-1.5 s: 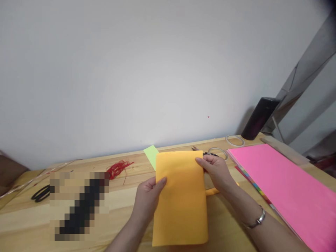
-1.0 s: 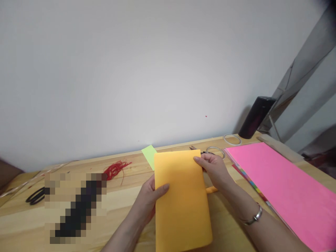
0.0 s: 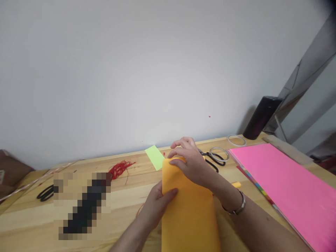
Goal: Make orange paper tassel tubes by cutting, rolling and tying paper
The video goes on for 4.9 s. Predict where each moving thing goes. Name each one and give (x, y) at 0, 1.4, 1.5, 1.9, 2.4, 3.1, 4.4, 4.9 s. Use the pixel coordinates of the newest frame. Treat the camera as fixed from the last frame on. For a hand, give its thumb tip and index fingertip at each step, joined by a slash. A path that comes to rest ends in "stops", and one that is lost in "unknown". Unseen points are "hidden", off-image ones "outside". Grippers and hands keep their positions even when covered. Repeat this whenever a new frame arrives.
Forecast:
folded orange paper sheet: (189, 206) (189, 208) (189, 208) (190, 208) (190, 208) (189, 200) (168, 174) (159, 168)
left hand: (179, 187)/(181, 180) (180, 189)/(182, 182) (180, 188)/(182, 182) (179, 188)/(182, 183) (180, 188)/(182, 184) (181, 191)/(186, 190) (168, 174)/(165, 166) (159, 172)/(158, 164)
right hand: (173, 158)/(169, 160) (176, 158)/(178, 164) (177, 158)/(178, 164) (178, 158)/(179, 164) (179, 158)/(180, 164) (181, 150)/(181, 151) (187, 167)/(186, 170) (186, 169)/(184, 172)

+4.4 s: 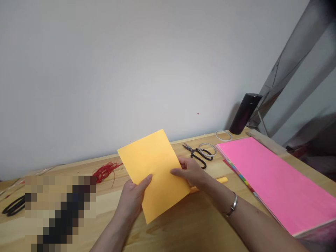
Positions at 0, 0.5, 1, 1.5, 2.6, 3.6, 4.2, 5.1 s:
folded orange paper sheet: (154, 174) (145, 168) (160, 178) (169, 188) (148, 169) (129, 164) (129, 164) (133, 164)
large black-handled scissors: (197, 154) (197, 154) (197, 154) (197, 154) (195, 155) (181, 182) (179, 186) (183, 180)
silver metal ring: (207, 150) (207, 150) (207, 150) (207, 150) (217, 144) stops
left hand: (154, 174)/(153, 166) (146, 172)/(145, 164) (156, 177)/(156, 168) (163, 184)/(167, 179) (146, 172)/(146, 163) (131, 167)/(132, 160) (132, 168)/(131, 160) (136, 168)/(134, 159)
right hand: (174, 166)/(173, 168) (173, 168)/(172, 171) (173, 170)/(170, 167) (176, 161)/(175, 156) (200, 158)/(199, 157) (192, 171)/(170, 196) (185, 173)/(168, 204) (191, 165)/(171, 195)

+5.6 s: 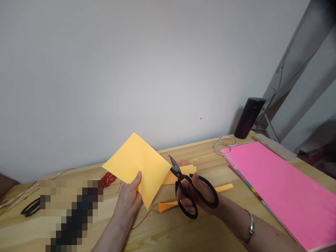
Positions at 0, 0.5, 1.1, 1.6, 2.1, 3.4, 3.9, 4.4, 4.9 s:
right hand: (195, 172)/(178, 200) (194, 174)/(180, 201) (190, 178)/(182, 203) (192, 177)/(181, 203) (196, 175)/(180, 203) (195, 178)/(184, 205) (196, 178)/(181, 205) (194, 178)/(185, 203) (191, 179)/(185, 203)

